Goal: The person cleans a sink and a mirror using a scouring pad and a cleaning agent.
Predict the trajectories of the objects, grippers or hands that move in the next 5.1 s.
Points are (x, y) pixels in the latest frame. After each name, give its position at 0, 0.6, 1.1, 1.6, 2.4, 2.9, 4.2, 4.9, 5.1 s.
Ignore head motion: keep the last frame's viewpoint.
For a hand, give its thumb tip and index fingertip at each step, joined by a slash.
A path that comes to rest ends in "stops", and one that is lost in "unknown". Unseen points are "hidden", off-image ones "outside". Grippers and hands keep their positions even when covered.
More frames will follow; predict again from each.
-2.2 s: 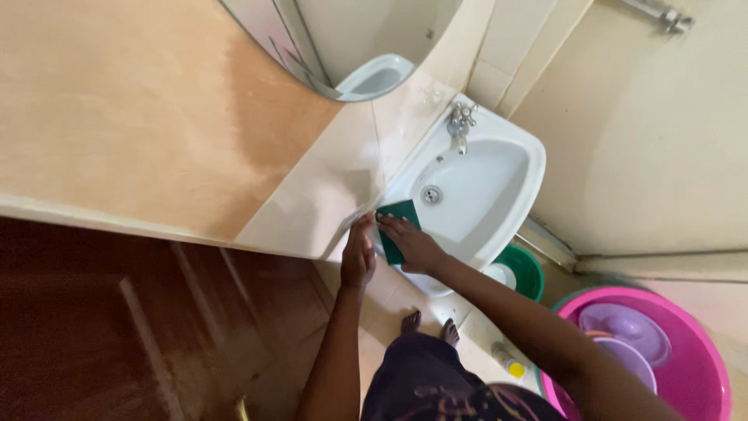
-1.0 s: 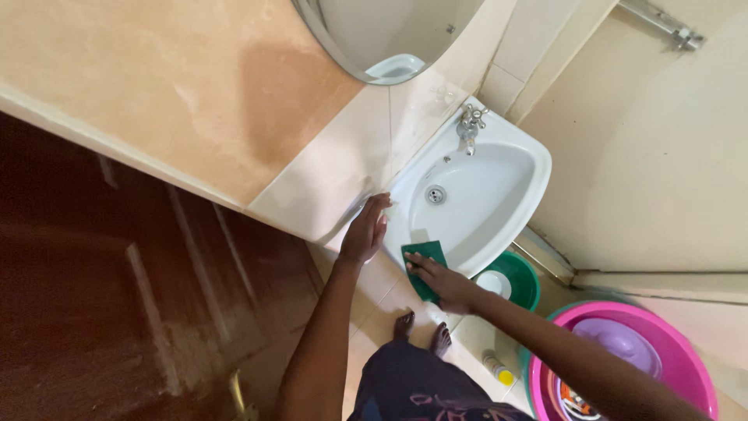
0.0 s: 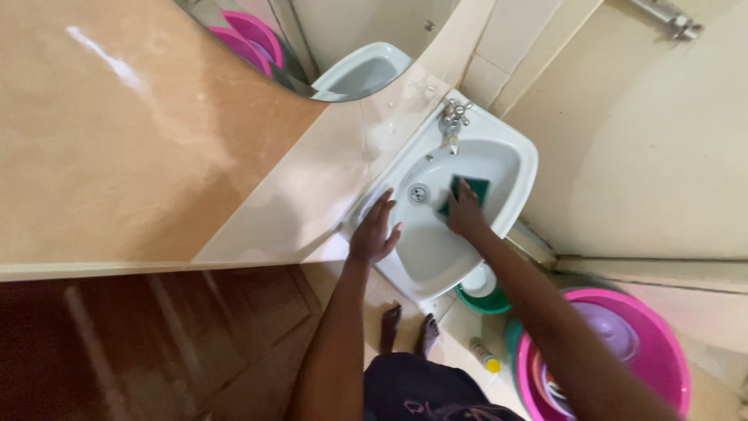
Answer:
green scouring pad: (466, 196) (444, 197) (420, 266) (474, 219) (482, 165) (478, 219) (523, 242) outside outside
left hand: (399, 226)/(393, 203) (400, 227)/(393, 204) (398, 222)/(392, 201) (394, 226)/(389, 203) (394, 228)/(387, 205) (393, 224)/(387, 204) (410, 207)/(404, 180) (415, 3)/outside (390, 6)/outside
right hand: (441, 218)/(447, 189) (426, 227)/(418, 204) (437, 251)/(425, 241) (454, 239)/(441, 239) (470, 191)/(458, 176) (467, 226)/(468, 224) (532, 245)/(513, 235) unknown

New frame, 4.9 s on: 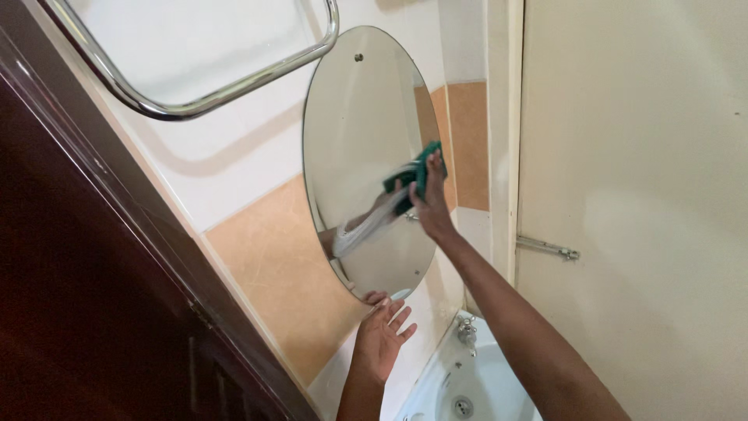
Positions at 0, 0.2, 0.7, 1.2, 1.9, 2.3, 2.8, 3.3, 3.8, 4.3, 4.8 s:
green scouring pad: (429, 171) (364, 254) (403, 235) (368, 220) (309, 182) (400, 105) (375, 94) (407, 119) (345, 156) (393, 172) (410, 235)
left hand: (383, 304)/(387, 299) (375, 307)/(383, 302) (357, 300)/(378, 301) (337, 304)/(365, 306) (336, 320)/(365, 311) (346, 322)/(372, 318) (386, 324)/(393, 318) (382, 326)/(391, 319) (384, 319)/(395, 313) (374, 323)/(383, 317) (355, 333)/(374, 327)
right hand: (406, 197)/(422, 164) (371, 281)/(355, 240) (412, 252)/(383, 239) (391, 226)/(357, 230) (354, 220)/(314, 205) (391, 164)/(386, 119) (370, 146)/(374, 100) (384, 155)/(399, 115) (343, 178)/(342, 115) (383, 208)/(372, 163) (405, 251)/(410, 219)

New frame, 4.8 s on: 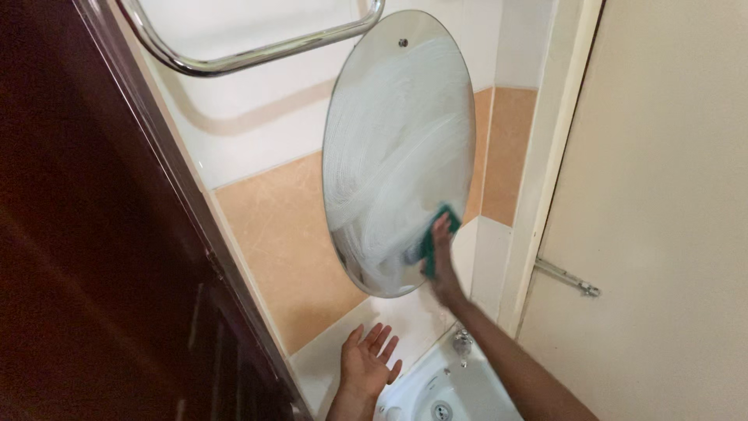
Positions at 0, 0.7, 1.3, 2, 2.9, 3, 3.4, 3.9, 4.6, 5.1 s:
green scouring pad: (438, 240) (474, 178) (351, 225) (373, 155) (384, 271) (398, 301) (403, 260) (448, 249) (461, 168) (379, 160)
left hand: (361, 329)/(381, 327) (364, 335)/(385, 334) (368, 314)/(397, 321) (344, 300)/(361, 294) (329, 336)/(352, 343) (331, 337)/(354, 343) (338, 331)/(363, 335) (343, 333)/(367, 337) (345, 323)/(369, 324) (346, 315)/(371, 314)
right hand: (430, 255)/(441, 223) (439, 194)/(466, 160) (379, 239)/(359, 196) (373, 179)/(364, 125) (372, 309)/(372, 270) (376, 319)/(382, 280) (391, 289)/(388, 252) (424, 245)/(448, 231) (423, 182)/(451, 153) (381, 191)/(383, 129)

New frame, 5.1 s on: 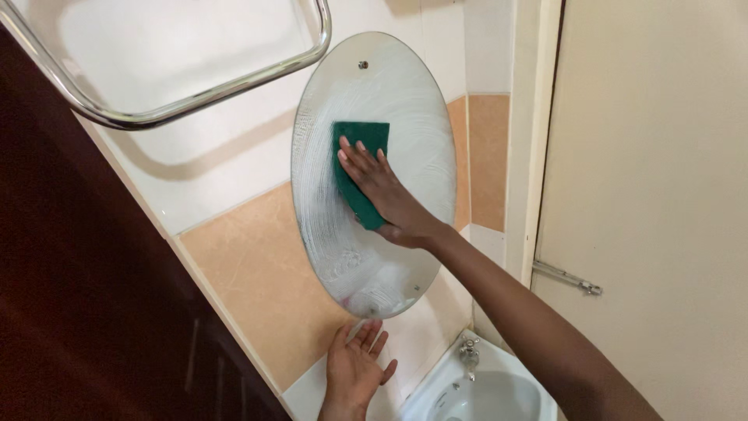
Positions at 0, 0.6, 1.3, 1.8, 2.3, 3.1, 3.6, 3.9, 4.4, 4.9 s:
green scouring pad: (361, 171) (345, 180) (341, 188) (377, 242) (450, 221) outside (456, 367) (456, 376) outside outside
left hand: (346, 326)/(371, 323) (351, 319)/(374, 317) (350, 331)/(374, 327) (363, 328)/(384, 325) (360, 352)/(382, 352) outside outside outside outside outside
right hand: (366, 201)/(361, 140) (353, 206)/(337, 134) (359, 215)/(353, 158) (390, 249)/(383, 207) (423, 240)/(444, 207) (449, 409)/(440, 420) (450, 383)/(455, 377) (447, 397)/(451, 377) outside outside/(462, 415)

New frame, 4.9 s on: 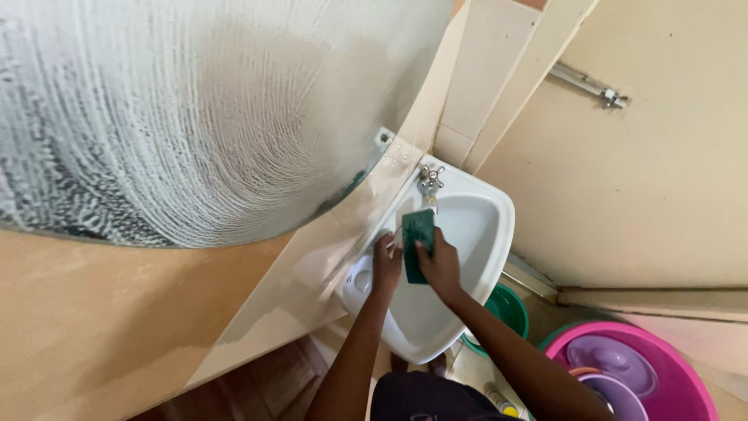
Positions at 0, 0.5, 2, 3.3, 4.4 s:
green scouring pad: (417, 244) (411, 180) (469, 190) (440, 213) (428, 209)
left hand: (402, 244)/(395, 231) (385, 258)/(387, 254) (414, 261)/(417, 261) (408, 244)/(420, 242) (407, 244)/(417, 242)
right hand: (414, 242)/(422, 231) (412, 196)/(414, 193) (449, 200)/(447, 184) (432, 220)/(423, 204) (437, 221)/(415, 201)

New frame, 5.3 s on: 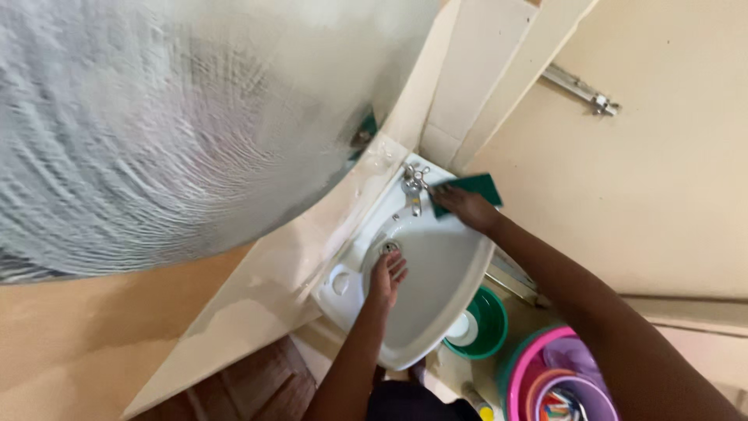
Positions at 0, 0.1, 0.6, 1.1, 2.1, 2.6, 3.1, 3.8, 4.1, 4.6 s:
green scouring pad: (465, 194) (476, 204) (487, 193) (461, 223) (433, 243) (433, 238) (434, 237) (433, 242) (439, 240) (438, 233)
left hand: (391, 253)/(399, 250) (390, 254)/(399, 251) (392, 256)/(402, 253) (374, 269)/(378, 257) (384, 264)/(387, 253) (384, 264)/(388, 255) (387, 260)/(388, 253) stops
right hand: (453, 207)/(437, 197) (459, 219)/(440, 211) (479, 213)/(459, 214) (431, 228)/(432, 222) (415, 251)/(413, 247) (416, 243)/(413, 241) (417, 240)/(413, 237) stops

